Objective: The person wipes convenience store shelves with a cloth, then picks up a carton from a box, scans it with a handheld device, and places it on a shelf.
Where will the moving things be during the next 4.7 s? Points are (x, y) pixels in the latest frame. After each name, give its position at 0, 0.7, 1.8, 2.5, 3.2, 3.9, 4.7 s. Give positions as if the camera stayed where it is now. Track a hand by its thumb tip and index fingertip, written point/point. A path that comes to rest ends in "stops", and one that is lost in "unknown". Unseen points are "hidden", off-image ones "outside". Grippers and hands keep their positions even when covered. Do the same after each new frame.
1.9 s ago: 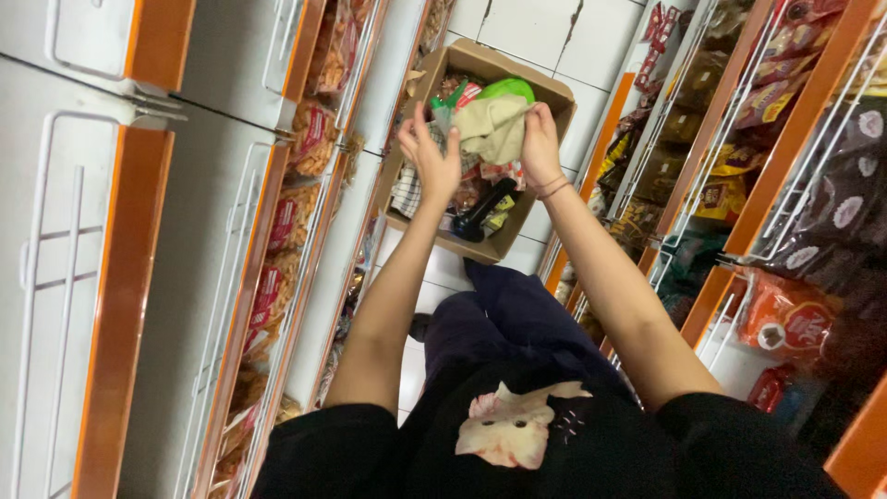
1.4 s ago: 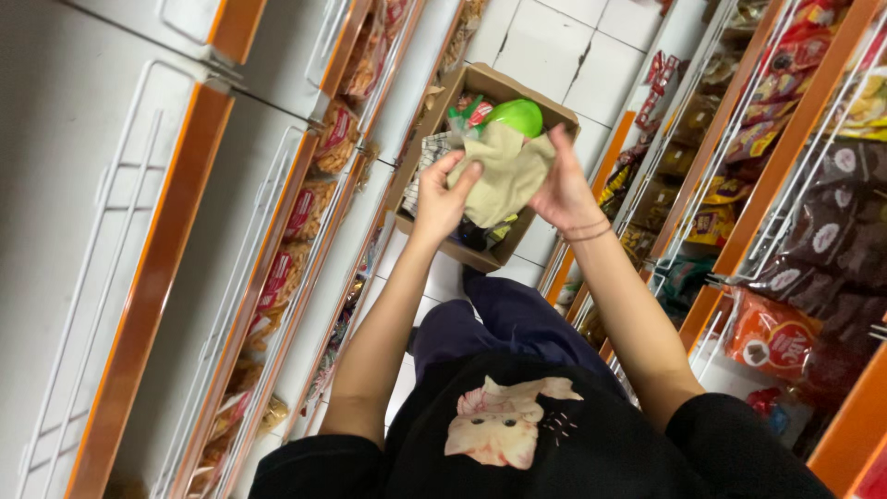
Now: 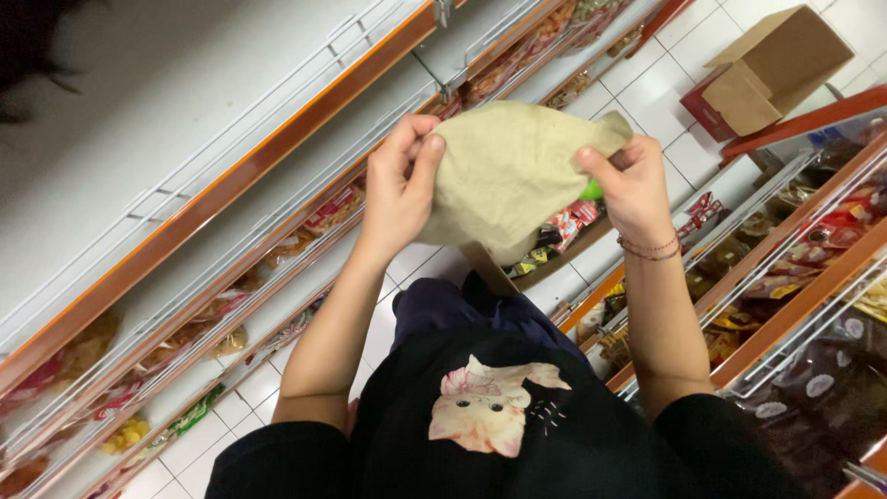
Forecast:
pale green cloth: (513, 173) (346, 140) hidden hidden hidden hidden hidden
left hand: (438, 136)/(443, 131) (248, 181)/(207, 101) unknown
right hand: (577, 150)/(572, 146) (475, 137)/(457, 108) unknown

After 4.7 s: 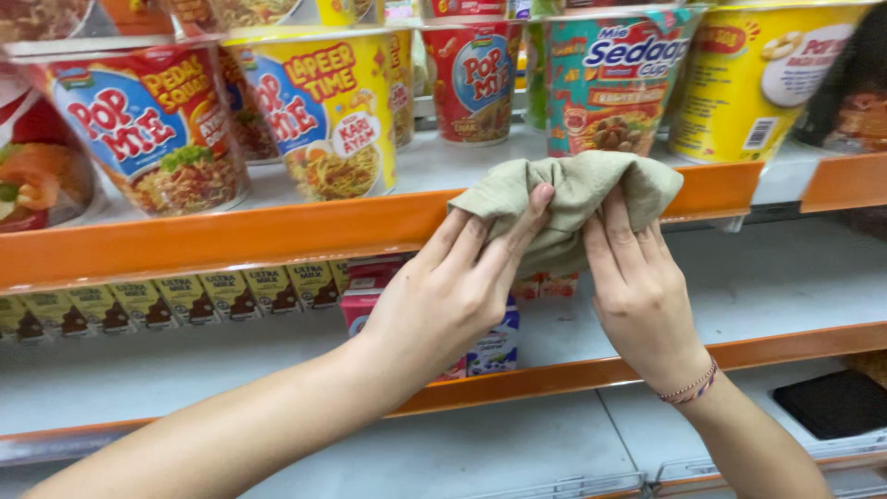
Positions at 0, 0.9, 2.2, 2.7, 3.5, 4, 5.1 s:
pale green cloth: (568, 201) (200, 216) outside outside outside outside outside
left hand: (484, 274)/(526, 199) (122, 292)/(124, 226) outside outside outside outside outside
right hand: (606, 260)/(592, 205) (288, 268)/(227, 210) (9, 340)/outside outside outside outside outside

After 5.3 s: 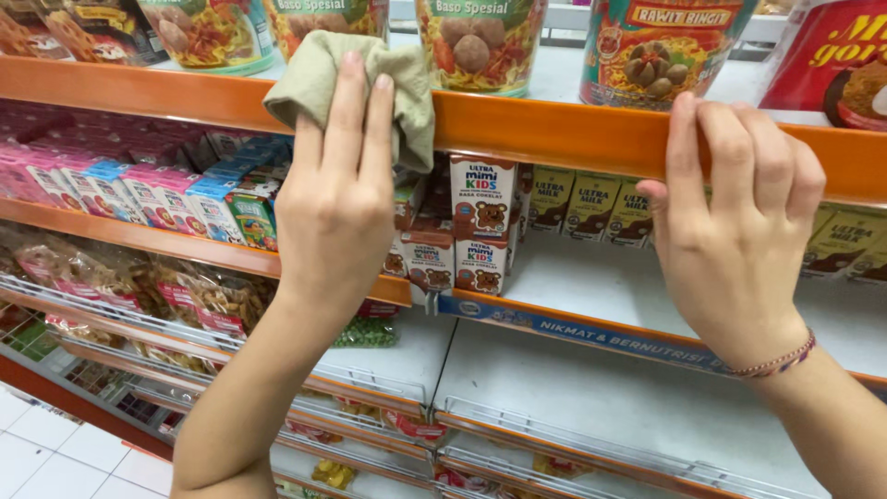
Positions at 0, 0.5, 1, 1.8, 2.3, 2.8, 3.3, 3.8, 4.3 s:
pale green cloth: (358, 97) (629, 83) (585, 102) (625, 101) (699, 93) (657, 154) (798, 184) (603, 184) (471, 145)
left hand: (369, 145)/(384, 76) (618, 140)/(681, 76) (572, 160)/(628, 104) (613, 143)/(661, 91) (694, 138)/(763, 115) (658, 187)/(723, 147) (774, 233)/(853, 203) (592, 233)/(638, 194) (492, 194)/(505, 122)
right hand: (649, 179)/(678, 109) (660, 166)/(698, 118) (647, 165)/(673, 136) (660, 162)/(706, 122) (863, 209)/outside (813, 261)/outside (772, 266)/outside (677, 285)/(762, 198) (612, 273)/(660, 189)

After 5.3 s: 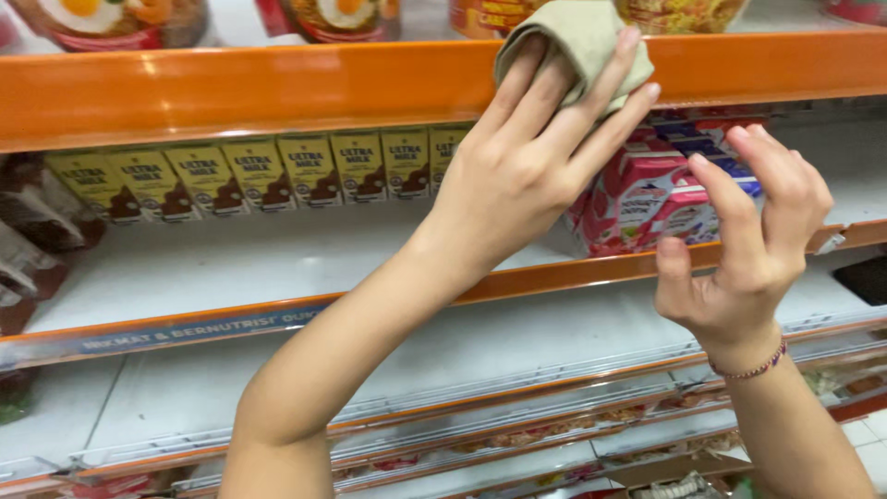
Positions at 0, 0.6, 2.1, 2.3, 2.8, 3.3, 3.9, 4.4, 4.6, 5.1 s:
pale green cloth: (575, 53) outside (879, 61) outside outside (810, 116) (864, 130) outside outside (656, 300)
left hand: (588, 146)/(647, 77) (534, 90)/outside (869, 102)/outside outside outside (791, 168)/(877, 120) (854, 177)/outside outside outside (648, 320)/(682, 291)
right hand: (661, 222)/(698, 156) (711, 94)/(760, 42) (833, 176)/(846, 132) (870, 189)/outside outside outside outside outside outside (767, 327)/(776, 308)

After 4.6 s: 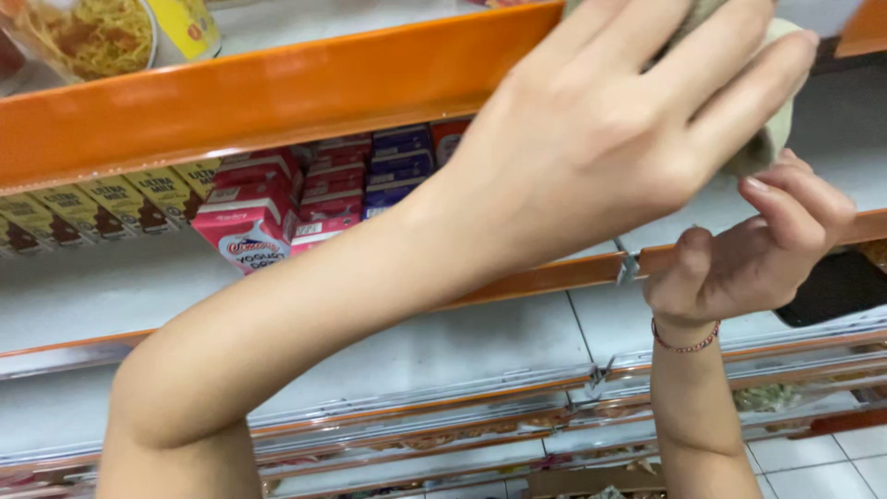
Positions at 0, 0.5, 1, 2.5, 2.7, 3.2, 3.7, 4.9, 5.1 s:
pale green cloth: (735, 76) (474, 282) (583, 256) (483, 253) (479, 267) (544, 245) (473, 278) (543, 271) (563, 265)
left hand: (663, 140)/(734, 60) (471, 304)/(497, 271) (573, 299)/(581, 271) (496, 285)/(505, 254) (488, 282)/(492, 248) (585, 267)/(581, 235) (473, 299)/(489, 267) (543, 307)/(559, 274) (545, 300)/(562, 270)
right hand: (692, 234)/(741, 185) (605, 301)/(610, 279) (608, 290)/(619, 267) (552, 252)/(561, 253) (561, 261)/(562, 268) (621, 277)/(631, 262) (563, 292)/(566, 277) (550, 315)/(557, 296) (558, 326)/(568, 303)

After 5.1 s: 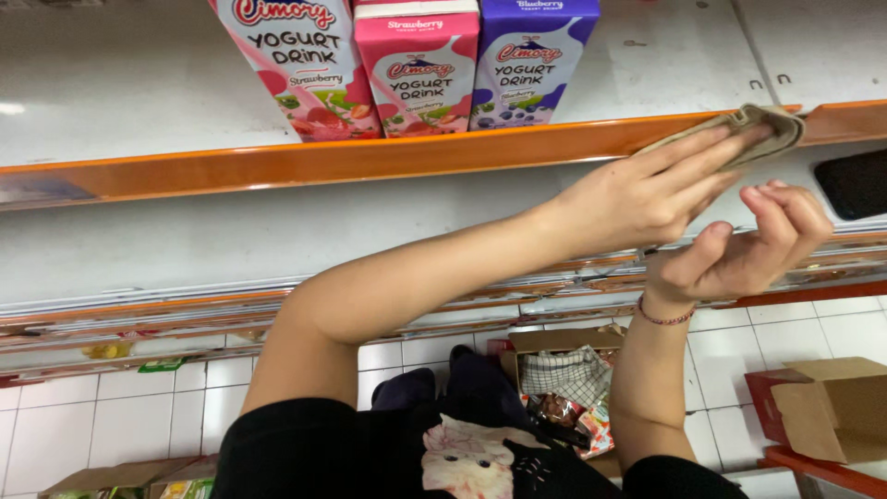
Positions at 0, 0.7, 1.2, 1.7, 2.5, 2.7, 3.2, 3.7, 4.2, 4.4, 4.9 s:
pale green cloth: (735, 136) (160, 170) (164, 157) (167, 169) (205, 192) (17, 210) (259, 139) outside (89, 168) outside outside
left hand: (681, 179)/(729, 142) (213, 177)/(202, 145) (207, 179)/(201, 151) (190, 197)/(183, 159) (221, 223)/(214, 190) (75, 228)/(9, 184) (284, 182)/(289, 143) outside (117, 195)/(100, 169) outside outside
right hand: (721, 220)/(742, 192) (443, 198)/(439, 179) (315, 180)/(295, 128) (260, 162)/(235, 99) (192, 212)/(162, 155) (241, 238)/(230, 189) (250, 261)/(274, 210) (213, 252)/(224, 210) (61, 263)/(100, 216) (11, 263)/(47, 217) outside

